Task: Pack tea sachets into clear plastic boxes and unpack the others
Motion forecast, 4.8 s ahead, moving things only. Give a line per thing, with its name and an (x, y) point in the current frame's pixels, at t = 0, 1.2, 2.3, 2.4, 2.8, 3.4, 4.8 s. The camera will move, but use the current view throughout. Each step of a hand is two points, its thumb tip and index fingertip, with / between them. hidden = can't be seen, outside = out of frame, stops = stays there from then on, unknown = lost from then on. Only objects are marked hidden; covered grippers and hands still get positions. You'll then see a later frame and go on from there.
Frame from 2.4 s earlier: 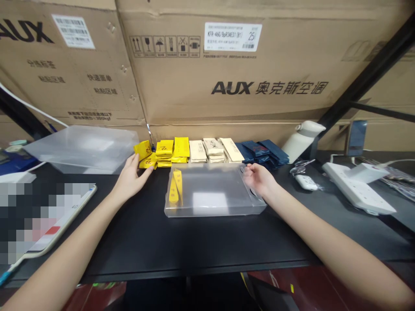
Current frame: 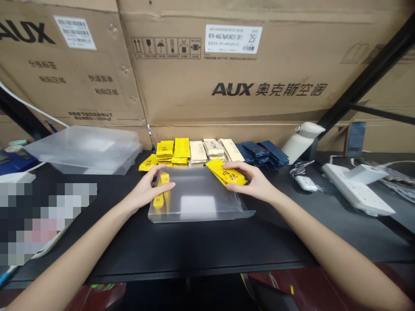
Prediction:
clear plastic box: (198, 195) (180, 190) (187, 188) (190, 190) (193, 192) (206, 202) (202, 198)
yellow tea sachet: (226, 173) (235, 175) (220, 184) (214, 187) (216, 182) (203, 199) (176, 198)
left hand: (175, 182)/(169, 167) (159, 178)/(156, 161) (165, 175)/(158, 160) (166, 176)/(160, 162) (163, 173)/(161, 166) (171, 176)/(173, 170) (165, 191)/(170, 171)
right hand: (227, 186)/(224, 169) (237, 173)/(232, 172) (219, 192)/(212, 179) (217, 195)/(212, 181) (218, 192)/(211, 174) (216, 210)/(212, 204) (231, 169)/(228, 172)

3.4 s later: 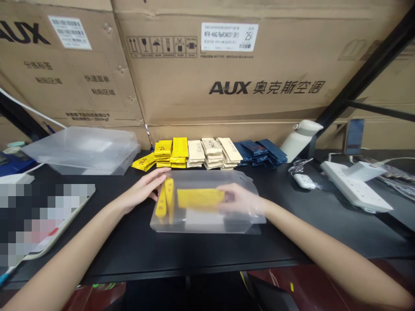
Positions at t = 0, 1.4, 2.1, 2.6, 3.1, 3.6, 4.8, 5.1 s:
yellow tea sachet: (200, 198) (173, 197) stops
small bunch of yellow tea sachets: (145, 162) (145, 162) (146, 163) (140, 165) (142, 161) (139, 144) (196, 186) (199, 186)
left hand: (168, 175)/(171, 170) (163, 190)/(168, 171) (147, 172)/(144, 166) (145, 172)/(141, 165) (141, 168)/(140, 168) (133, 156)/(124, 156) (178, 196)/(179, 197) (177, 190)/(181, 179)
right hand: (214, 208)/(210, 203) (229, 167)/(226, 171) (242, 161)/(240, 164) (241, 162)/(238, 164) (238, 164)/(236, 167) (236, 168)/(233, 171) (215, 200)/(209, 174) (215, 197)/(212, 171)

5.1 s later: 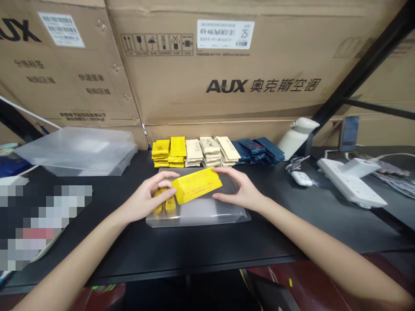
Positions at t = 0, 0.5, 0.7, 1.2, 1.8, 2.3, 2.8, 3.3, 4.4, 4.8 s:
clear plastic box: (197, 202) (197, 202) (197, 202) (197, 202) (196, 197) (192, 194) stops
small bunch of yellow tea sachets: (197, 185) (198, 190) (200, 189) (203, 189) (214, 175) (217, 175) (222, 171) (238, 160) (241, 183) (239, 188)
left hand: (176, 190)/(179, 179) (177, 193)/(181, 189) (177, 191)/(180, 186) (177, 190)/(178, 185) (176, 191)/(179, 180) (172, 187)/(175, 177) stops
right hand: (213, 196)/(210, 170) (214, 197)/(208, 180) (213, 197)/(211, 180) (214, 197)/(209, 177) (220, 182)/(218, 170) (222, 182)/(219, 170) (221, 179)/(218, 164) (236, 164)/(229, 152) (235, 184)/(224, 165) (232, 186)/(222, 170)

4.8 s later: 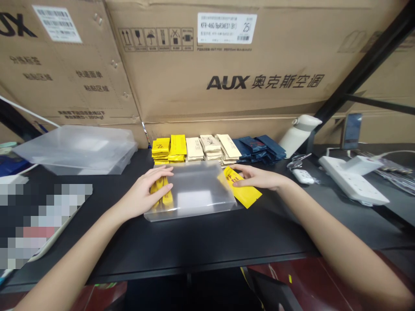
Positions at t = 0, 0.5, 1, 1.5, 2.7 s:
right hand: (233, 184)/(223, 169) (230, 188)/(224, 181) (231, 187)/(224, 182) (233, 188)/(229, 182) (234, 181)/(221, 167)

